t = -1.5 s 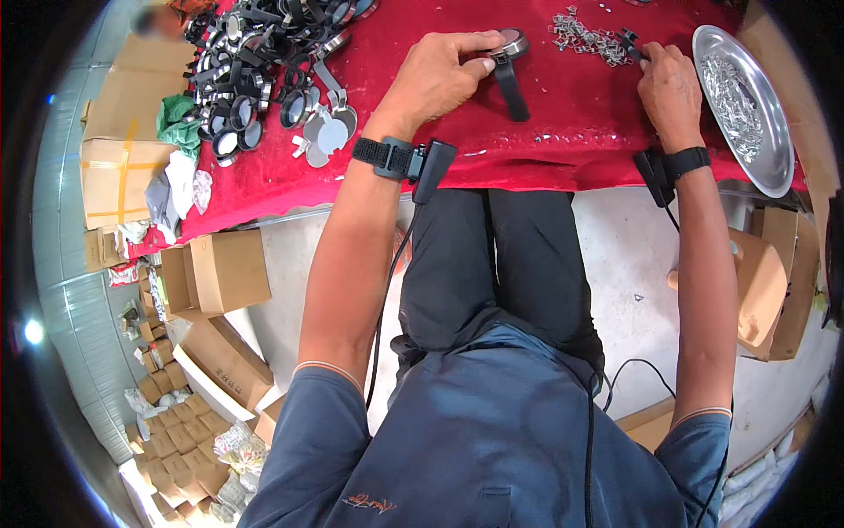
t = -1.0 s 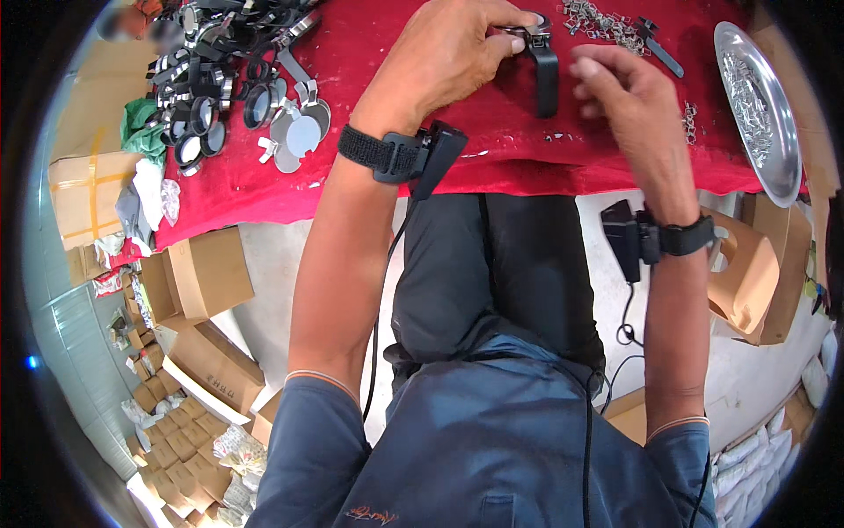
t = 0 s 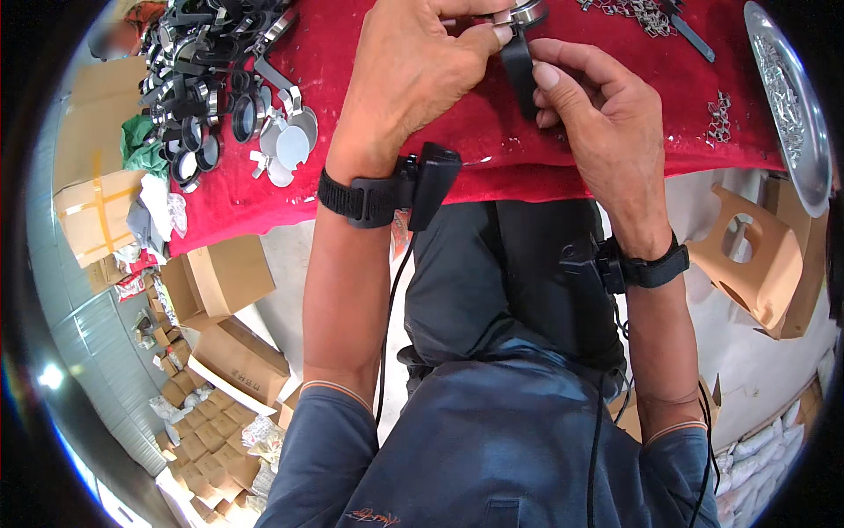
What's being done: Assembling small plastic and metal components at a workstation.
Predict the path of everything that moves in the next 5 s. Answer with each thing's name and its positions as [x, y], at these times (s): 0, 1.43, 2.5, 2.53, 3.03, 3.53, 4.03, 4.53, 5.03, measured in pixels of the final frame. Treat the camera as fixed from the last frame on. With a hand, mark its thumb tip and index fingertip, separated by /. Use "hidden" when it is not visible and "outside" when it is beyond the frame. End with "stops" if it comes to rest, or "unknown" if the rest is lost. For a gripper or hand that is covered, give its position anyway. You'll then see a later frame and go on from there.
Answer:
right hand: [538, 68]/[528, 51] [537, 23]/[542, 29] [544, 20]/[545, 29] [544, 20]/[545, 30] [543, 20]/[543, 30] [546, 17]/[546, 30] [549, 17]/[548, 25] [545, 17]/[545, 20] [543, 48]/[534, 15]

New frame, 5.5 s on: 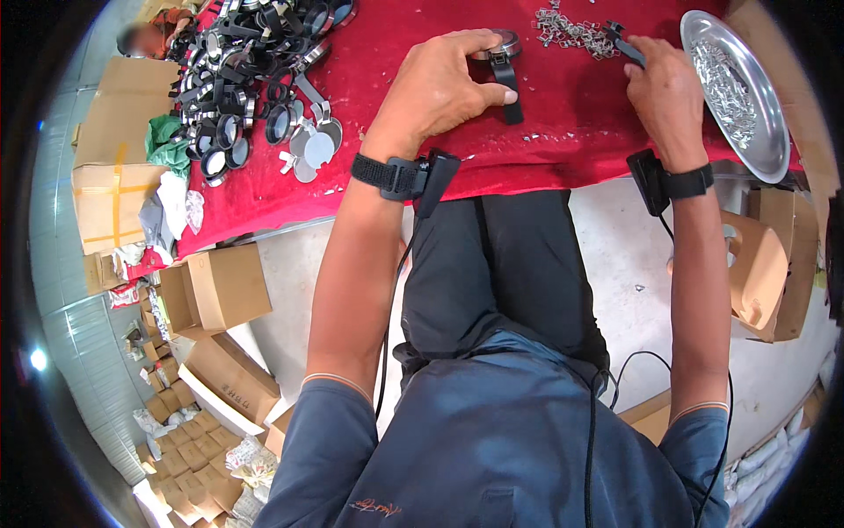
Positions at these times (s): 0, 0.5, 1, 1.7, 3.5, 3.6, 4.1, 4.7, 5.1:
black cup-lid ring with handle and steel band: [502, 50] [505, 53] [505, 50] [509, 49] outside stops
dark plastic handle piece tool: [628, 48] [630, 49] [632, 41] [533, 32] [617, 52] [618, 51] [634, 45] [623, 55] [623, 55]
black cup-lid ring with handle and steel band: hidden outside outside outside outside outside outside [477, 47] [510, 36]
left hand: [507, 88]/[499, 37] [509, 90]/[499, 39] [518, 95]/[505, 45] [522, 74]/[510, 41] outside outside [532, 6]/[524, 8] [494, 102]/[497, 123] [367, 140]/[360, 131]
right hand: [635, 60]/[634, 41] [646, 54]/[642, 45] [641, 60]/[645, 49] [515, 62]/[536, 51] [606, 70]/[621, 50] [605, 70]/[619, 48] [603, 72]/[616, 48] [544, 54]/[566, 43] [511, 72]/[538, 81]

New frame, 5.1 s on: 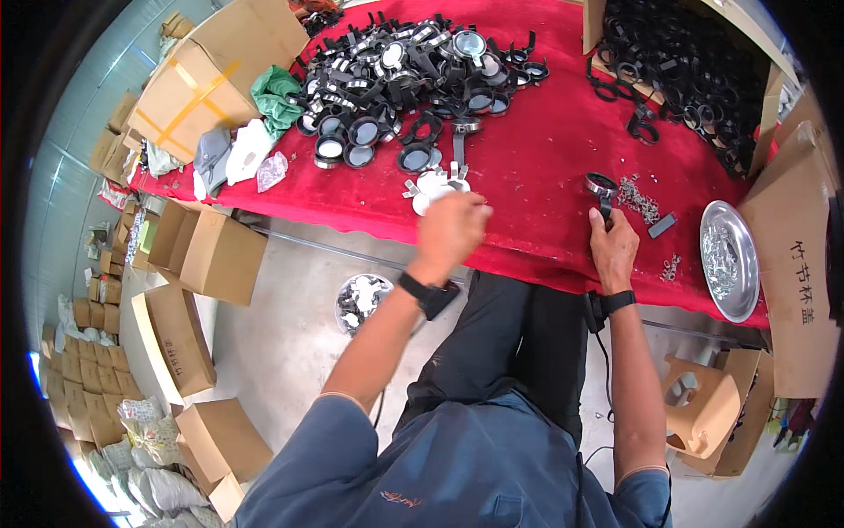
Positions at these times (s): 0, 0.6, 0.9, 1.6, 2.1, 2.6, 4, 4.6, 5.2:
round metal lid flap with tab: [439, 193] [456, 193] [570, 220] [585, 185] [597, 188] [598, 191] [599, 188] stops
left hand: [487, 210]/[481, 201] [466, 194]/[460, 189] [558, 218]/[560, 212] [589, 195]/[583, 166] [593, 202]/[588, 179] [585, 201]/[588, 186] [590, 230]/[594, 191] [590, 230]/[591, 193] [591, 213]/[597, 181]
right hand: [591, 211]/[603, 222] [604, 207]/[616, 203] [577, 220]/[577, 217] [611, 187]/[613, 181] [611, 200]/[612, 195] [608, 192]/[609, 200] [639, 179]/[634, 170] [645, 171]/[640, 167] [615, 198]/[614, 182]

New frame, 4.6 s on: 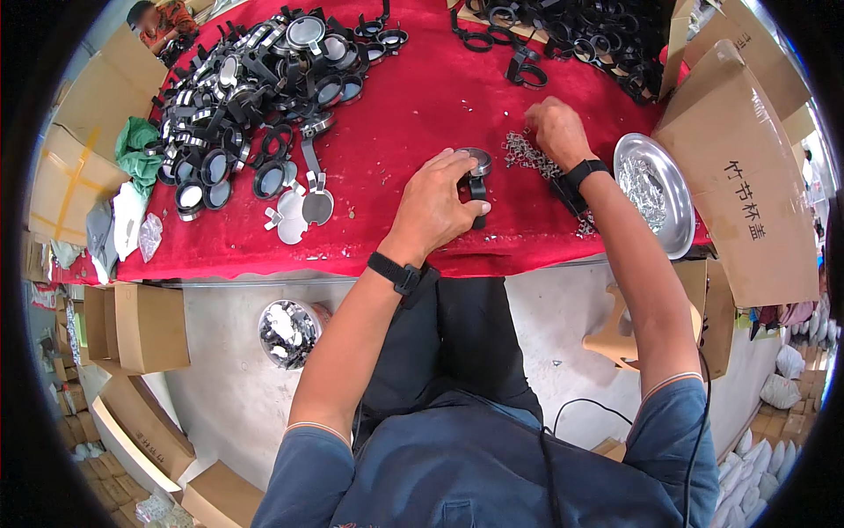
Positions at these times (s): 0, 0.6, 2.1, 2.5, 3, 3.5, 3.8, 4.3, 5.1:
left hand: [481, 205]/[473, 164] [478, 186]/[478, 148] [469, 166]/[475, 153] [468, 167]/[472, 155] [459, 168]/[469, 154] [457, 163]/[474, 153] [452, 165]/[466, 155] [455, 169]/[467, 151] [457, 170]/[468, 153]
right hand: [536, 120]/[530, 117] [502, 163]/[498, 146] [528, 188]/[532, 172] [634, 197]/[635, 188] [626, 207]/[626, 204] [639, 195]/[639, 190] [637, 177]/[631, 177] [497, 173]/[488, 169] [480, 177]/[475, 167]

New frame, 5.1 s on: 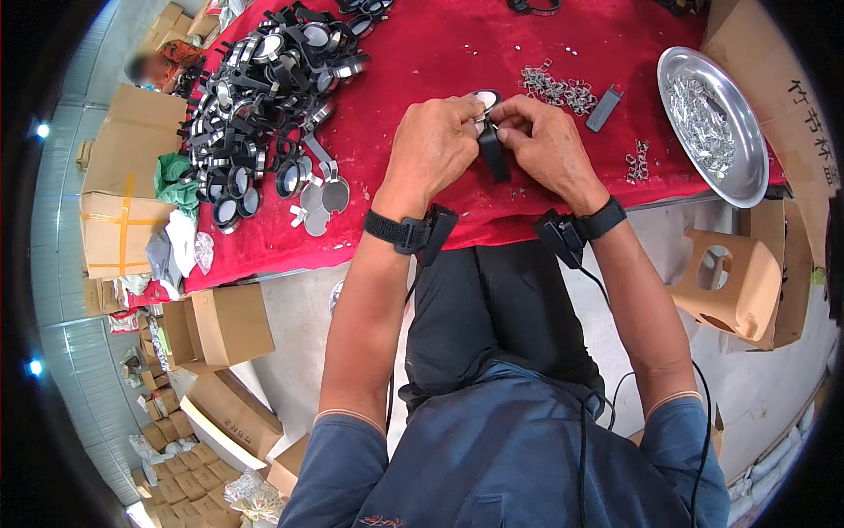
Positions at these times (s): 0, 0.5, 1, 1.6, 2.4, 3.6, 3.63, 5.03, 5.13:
dark plastic handle piece tool: [604, 108] [604, 108] [604, 108] [604, 108] [606, 114] [510, 113] [510, 114] [603, 107] hidden
black cup-lid ring with handle and steel band: [487, 108] [488, 108] [488, 107] [493, 105] [493, 109] [501, 104] [500, 104] [290, 108] [290, 108]
round metal lid flap with tab: [485, 100] [486, 100] [487, 99] [492, 99] [492, 99] [499, 97] [499, 97] [290, 107] [290, 107]
left hand: [468, 125]/[479, 101] [471, 122]/[480, 102] [473, 120]/[482, 100] [481, 118]/[486, 101] [504, 154]/[483, 105] [503, 130]/[495, 100] [502, 129]/[494, 100] [512, 23]/[521, 6] [509, 24]/[516, 8]
right hand: [501, 126]/[494, 115] [502, 107]/[497, 112] [496, 110]/[498, 119] [498, 135]/[493, 112] [618, 112]/[606, 101] [505, 121]/[524, 112] [506, 121]/[524, 113] [594, 119]/[605, 109] [594, 122]/[603, 111]

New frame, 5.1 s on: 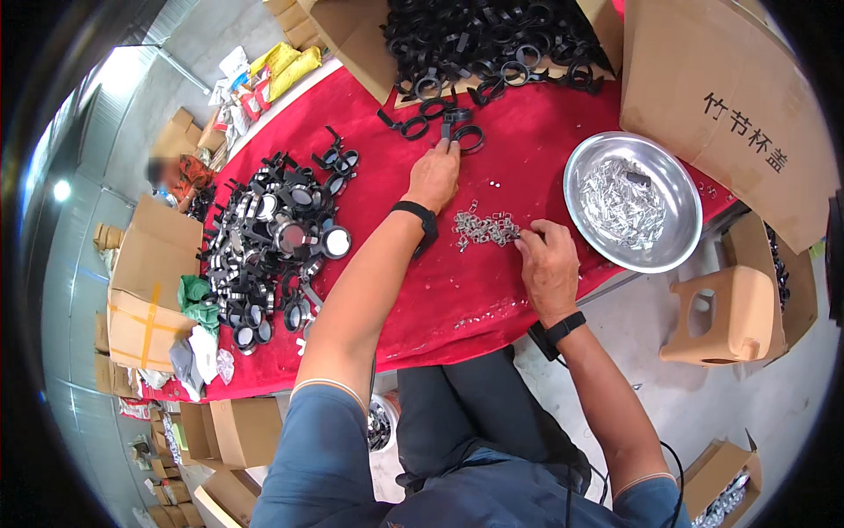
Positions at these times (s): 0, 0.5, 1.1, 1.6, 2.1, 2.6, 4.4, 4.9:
black cup-lid ring with handle and steel band: [467, 139] [431, 181] [416, 270] [416, 270] [416, 270] [416, 270] [437, 256] [433, 260]
round metal lid flap with tab: [333, 326] [333, 326] [333, 326] [338, 321] [337, 323] [336, 321] [455, 230] [429, 256]
left hand: [452, 167]/[456, 150] [427, 193]/[423, 194] [400, 287]/[386, 275] [346, 332]/[335, 323] [347, 332]/[330, 320] [328, 319]/[323, 315] [423, 266]/[430, 240] [436, 268]/[420, 244]
right hand: [522, 243]/[527, 232] [535, 243]/[528, 221] [503, 227]/[503, 211] [448, 261]/[455, 245] [469, 264]/[471, 250] [477, 261]/[477, 247] [474, 228]/[479, 217] [443, 257]/[451, 246]

